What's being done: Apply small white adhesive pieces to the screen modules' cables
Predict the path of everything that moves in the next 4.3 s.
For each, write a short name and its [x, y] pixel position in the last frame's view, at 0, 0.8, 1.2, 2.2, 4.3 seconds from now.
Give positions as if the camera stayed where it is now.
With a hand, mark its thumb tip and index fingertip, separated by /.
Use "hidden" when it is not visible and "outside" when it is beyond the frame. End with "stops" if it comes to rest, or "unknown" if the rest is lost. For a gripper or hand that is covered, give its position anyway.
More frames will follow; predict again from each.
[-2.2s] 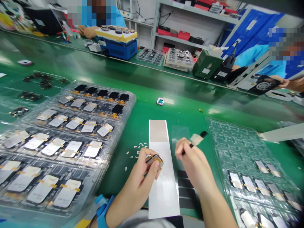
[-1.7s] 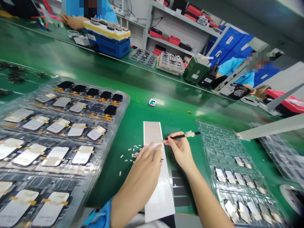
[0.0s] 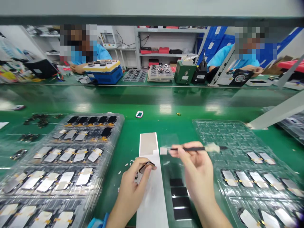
black tweezers with taped handle: [196, 149] [190, 177] [187, 173] [187, 174] [182, 179]
small screen module with flex cable: [147, 167] [152, 173] [151, 173] [150, 173] hidden
small pale adhesive square: [163, 151] [154, 169] [154, 170] [154, 171] hidden
left hand: [151, 165]/[152, 166] [149, 165]/[150, 169] [148, 165]/[150, 170] [148, 165]/[150, 169] [111, 131]/[108, 130]
right hand: [178, 148]/[183, 148] [169, 173]/[174, 175] [170, 171]/[173, 172] [168, 172]/[172, 172] [168, 175]/[175, 176]

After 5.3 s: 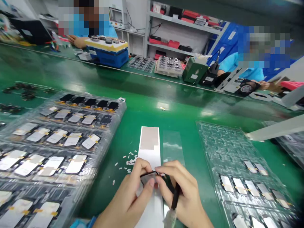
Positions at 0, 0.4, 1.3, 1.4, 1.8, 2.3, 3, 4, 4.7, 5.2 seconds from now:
black tweezers with taped handle: [175, 199] [171, 198] [186, 178] [181, 178] [181, 176] [178, 178] [178, 179] [171, 143] [176, 144] [194, 180]
white adhesive backing sheet: [150, 168] [150, 168] [150, 168] [150, 168] [150, 168] [150, 168] [150, 168] [156, 175] [153, 175] [149, 175]
small screen module with flex cable: [149, 179] [147, 176] [142, 179] [145, 181] [147, 180] [147, 180] [148, 178] [155, 171] [153, 169] [149, 168]
small pale adhesive square: hidden hidden hidden hidden hidden hidden hidden hidden [155, 150] [152, 166]
left hand: [153, 174]/[155, 178] [153, 173]/[156, 175] [147, 173]/[148, 176] [150, 176]/[148, 179] [152, 178]/[151, 180] [151, 177]/[150, 181] [150, 175]/[150, 179] [153, 171]/[158, 171] [152, 170]/[159, 163] [148, 159]/[153, 162]
right hand: [159, 178]/[156, 170] [161, 174]/[158, 173] [162, 164]/[158, 163] [156, 170]/[156, 176] [155, 176]/[156, 183] [154, 176]/[155, 182] [154, 174]/[152, 178] [161, 143]/[163, 144] [167, 142]/[168, 144] [177, 171]/[180, 174]

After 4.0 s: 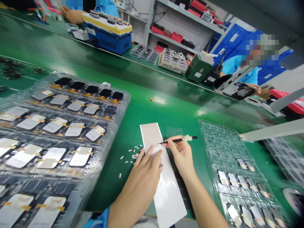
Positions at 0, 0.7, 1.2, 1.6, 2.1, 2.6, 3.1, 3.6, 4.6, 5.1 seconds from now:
black tweezers with taped handle: [179, 140] [184, 141] [208, 176] [209, 179] [210, 180] [212, 181] [208, 184] [207, 184] [208, 179] [182, 205]
small screen module with flex cable: [160, 166] [159, 164] [162, 164] [164, 163] [164, 164] [163, 162] [131, 134] [106, 112] [108, 113] [108, 113]
small screen module with flex cable: [63, 82] [63, 82] [63, 82] [63, 82] [63, 82] [63, 82] [63, 82] [63, 82] [113, 137] [142, 170]
small pale adhesive square: hidden [162, 146] [166, 162] [167, 161] [167, 160] [166, 160] hidden hidden hidden hidden
left hand: [159, 166]/[163, 166] [159, 165]/[165, 158] [161, 155]/[164, 158] [160, 156]/[164, 156] [160, 155]/[163, 158] [163, 156]/[160, 158] [130, 180]/[135, 181] [114, 103]/[104, 108] [93, 99]/[95, 99] [154, 174]/[157, 177]
right hand: [168, 139]/[169, 140] [176, 139]/[175, 140] [190, 167]/[195, 171] [189, 167]/[196, 171] [188, 168]/[195, 173] [191, 168]/[197, 172] [196, 171]/[206, 177] [187, 171]/[201, 177] [191, 168]/[192, 168] [166, 179]/[164, 181]

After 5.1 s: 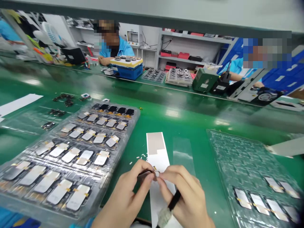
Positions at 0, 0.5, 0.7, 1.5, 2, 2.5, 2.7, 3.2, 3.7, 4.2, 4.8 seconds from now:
black tweezers with taped handle: [173, 203] [166, 191] [166, 192] [176, 168] [180, 168] [178, 173] [178, 173] [187, 150] [176, 144] [173, 144] [174, 146]
small screen module with flex cable: [146, 174] [153, 166] [153, 166] [147, 165] [153, 174] [154, 171] [154, 171] [155, 164] [156, 165] [157, 167] [160, 169]
left hand: [152, 173]/[154, 177] [158, 167]/[160, 171] [158, 168]/[161, 171] [150, 165]/[149, 166] [159, 175]/[156, 177] [156, 173]/[157, 175] [156, 169]/[157, 174] [156, 165]/[158, 168] [157, 168]/[160, 170] [158, 170]/[160, 168] [158, 171]/[162, 170]
right hand: [162, 179]/[159, 179] [168, 169]/[161, 163] [167, 170]/[160, 165] [168, 166]/[163, 165] [161, 170]/[164, 181] [159, 169]/[159, 176] [160, 168]/[160, 176] [182, 143]/[172, 154] [165, 143]/[170, 145] [162, 143]/[167, 146] [163, 145]/[168, 147]

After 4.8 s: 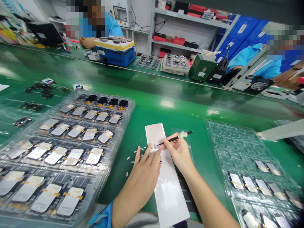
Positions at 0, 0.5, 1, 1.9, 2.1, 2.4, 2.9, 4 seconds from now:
black tweezers with taped handle: [174, 139] [174, 137] [174, 137] [188, 136] [184, 137] [183, 136] [179, 139] [204, 168]
white adhesive backing sheet: [164, 170] [164, 171] [164, 171] [173, 175] [172, 174] [172, 174] [172, 174] [167, 168]
small screen module with flex cable: [160, 162] [160, 163] [159, 161] [153, 157] [151, 155] [151, 157] [155, 161] [162, 165]
small pale adhesive square: hidden hidden [155, 145] [163, 148] [162, 149] [161, 148] [164, 153] [168, 163]
left hand: [158, 164]/[162, 163] [158, 163]/[163, 160] [158, 163]/[161, 162] [154, 158]/[158, 152] [152, 156]/[157, 151] [151, 157]/[155, 159] [156, 160]/[160, 162] [160, 156]/[163, 159]
right hand: [163, 138]/[167, 140] [162, 137]/[168, 138] [162, 137]/[167, 138] [176, 136]/[180, 136] [173, 138]/[176, 138] [172, 137]/[176, 137] [169, 142]/[173, 141] [189, 163]/[193, 166]

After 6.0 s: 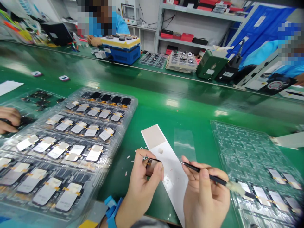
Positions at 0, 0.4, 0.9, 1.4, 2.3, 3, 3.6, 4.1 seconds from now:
black tweezers with taped handle: [216, 179] [221, 193] [219, 186] [227, 192] [229, 190] [258, 204] [227, 206] [223, 211]
white adhesive backing sheet: [168, 170] [171, 173] [153, 170] [153, 165] stops
small screen module with flex cable: [153, 167] [164, 162] [153, 148] [188, 186] [184, 183] [180, 174] [163, 174] [167, 170]
small black adhesive strip: hidden hidden [188, 178] [188, 178] [189, 178] [197, 180] [173, 175] [169, 171]
left hand: [159, 161]/[154, 162] [164, 163]/[167, 161] [154, 149]/[155, 150] [189, 189]/[192, 192] [184, 184]/[189, 187] [184, 177]/[191, 171] [168, 172]/[175, 154] [167, 175]/[174, 150]
right hand: [204, 168]/[208, 173] [203, 190]/[205, 188] [205, 180]/[204, 180] [210, 183]/[210, 184] [213, 183]/[213, 184] [225, 184]/[233, 189] [207, 188]/[220, 199] [193, 186]/[208, 197]

